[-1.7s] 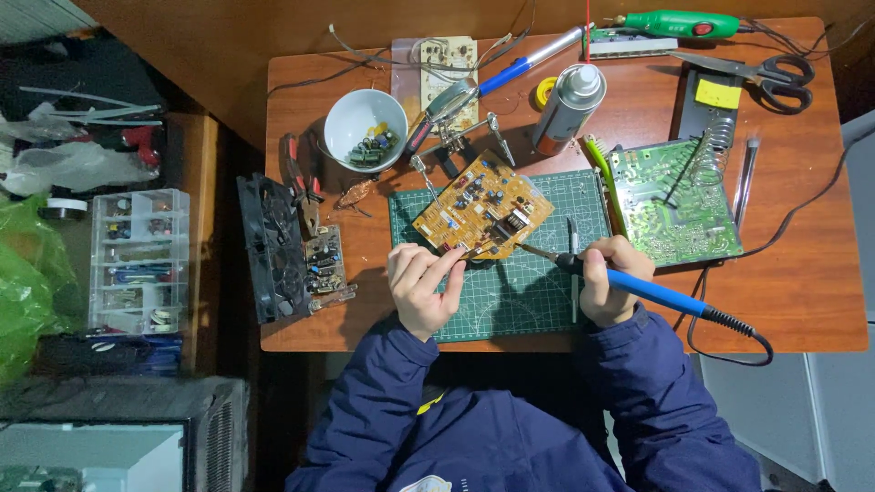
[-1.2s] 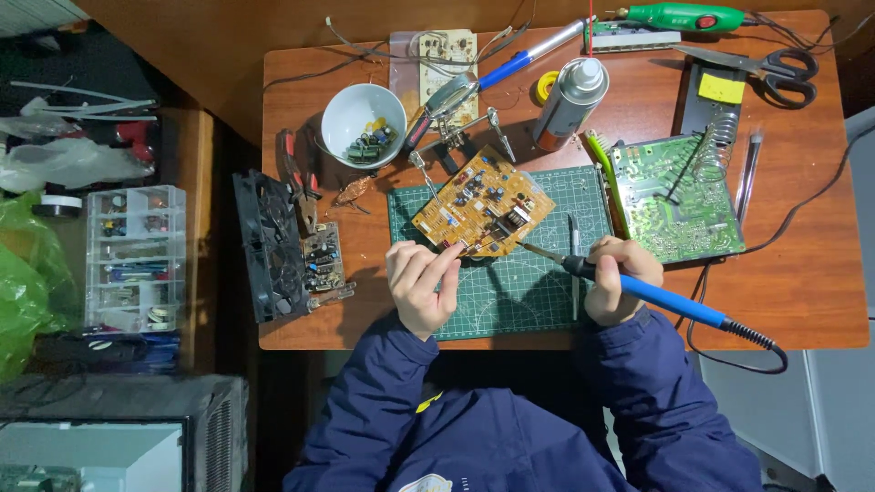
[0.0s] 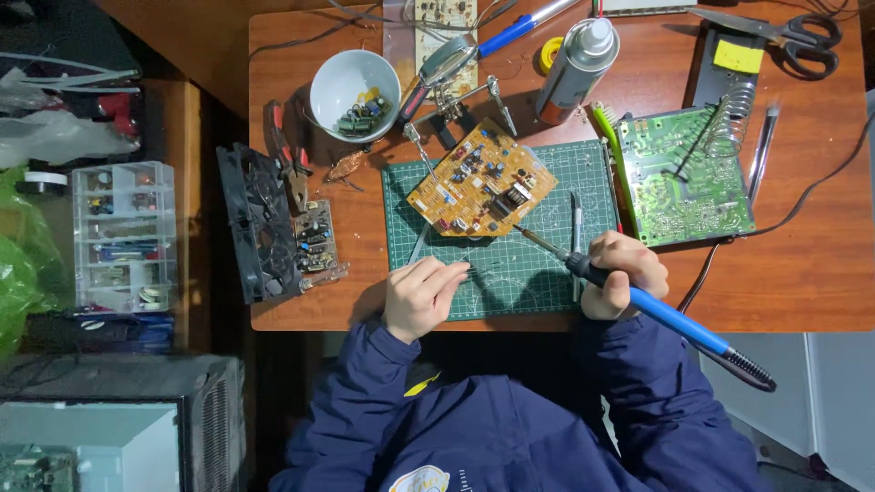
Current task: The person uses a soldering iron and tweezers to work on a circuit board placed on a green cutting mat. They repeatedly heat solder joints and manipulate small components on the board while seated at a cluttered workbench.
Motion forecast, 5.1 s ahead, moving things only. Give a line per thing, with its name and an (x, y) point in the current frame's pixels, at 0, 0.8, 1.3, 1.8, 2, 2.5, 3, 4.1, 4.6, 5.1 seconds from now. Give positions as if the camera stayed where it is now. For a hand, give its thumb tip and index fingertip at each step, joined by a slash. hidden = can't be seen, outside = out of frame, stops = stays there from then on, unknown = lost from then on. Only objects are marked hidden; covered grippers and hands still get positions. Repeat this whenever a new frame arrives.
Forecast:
blue soldering iron: (640, 299) (634, 295) (635, 291) (632, 287) (633, 287) (633, 287) (633, 285) (611, 289) stops
black curved tweezers: (462, 275) (472, 274) (474, 274) (477, 274) (475, 273) (456, 260) (453, 253) stops
left hand: (464, 272)/(472, 268) (469, 273)/(477, 269) (471, 274)/(476, 269) (473, 274)/(479, 271) (471, 273)/(478, 270) (452, 267)/(463, 258) (448, 258)/(457, 250) stops
right hand: (619, 275)/(597, 268) (606, 267)/(588, 265) (612, 261)/(592, 261) (608, 256)/(590, 257) (609, 255)/(590, 256) (612, 253)/(595, 258) (608, 255)/(593, 257) (575, 253)/(562, 259) stops

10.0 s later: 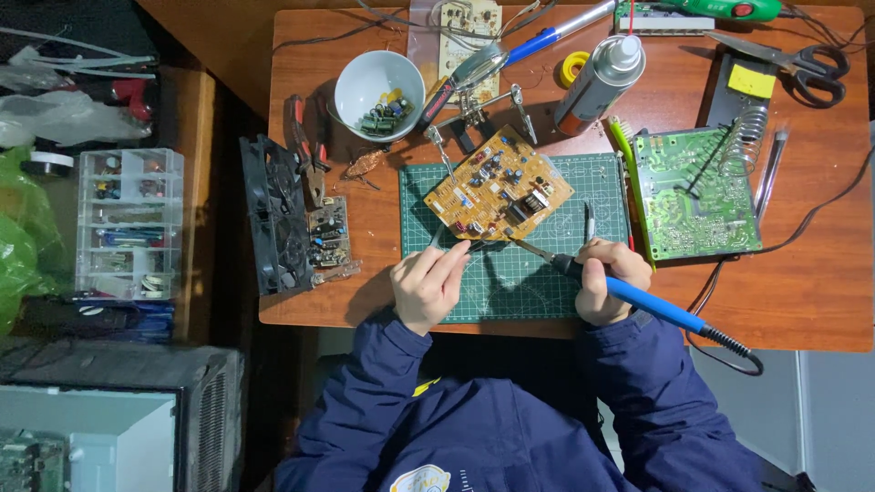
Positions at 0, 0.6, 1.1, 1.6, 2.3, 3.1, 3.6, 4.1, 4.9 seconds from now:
blue soldering iron: (625, 291) (617, 291) (617, 292) (618, 295) (617, 297) (615, 299) (612, 297) (623, 298) (656, 287)
left hand: (465, 255)/(470, 246) (465, 256)/(468, 246) (465, 255)/(467, 244) (464, 256)/(467, 246) (464, 255)/(467, 245) (464, 256)/(467, 246) (462, 255)/(464, 247) (458, 253)/(462, 245) (480, 268)/(487, 261)
right hand: (591, 257)/(579, 263) (582, 259)/(573, 264) (583, 260)/(575, 265) (582, 260)/(572, 264) (585, 262)/(573, 265) (579, 263)/(569, 266) (576, 264)/(569, 268) (591, 264)/(578, 268) (638, 267)/(618, 267)

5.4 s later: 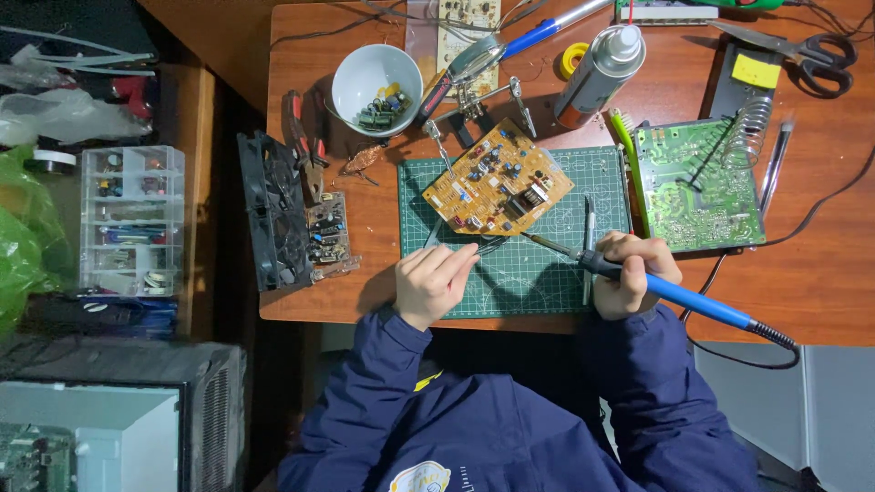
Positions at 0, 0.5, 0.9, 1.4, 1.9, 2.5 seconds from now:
blue soldering iron: (654, 284) (652, 283) (652, 282) (665, 281) (676, 279) (677, 279)
black curved tweezers: (474, 251) (478, 254) (476, 248) (477, 251) (476, 255) (466, 282)
left hand: (473, 255)/(480, 248) (480, 258)/(484, 254) (476, 255)/(484, 251) (474, 253)/(485, 246) (477, 261)/(484, 257) (477, 274)/(470, 273)
right hand: (633, 262)/(615, 263) (631, 258)/(612, 261) (632, 256)/(614, 259) (652, 255)/(630, 257) (668, 250)/(645, 252) (671, 252)/(643, 252)

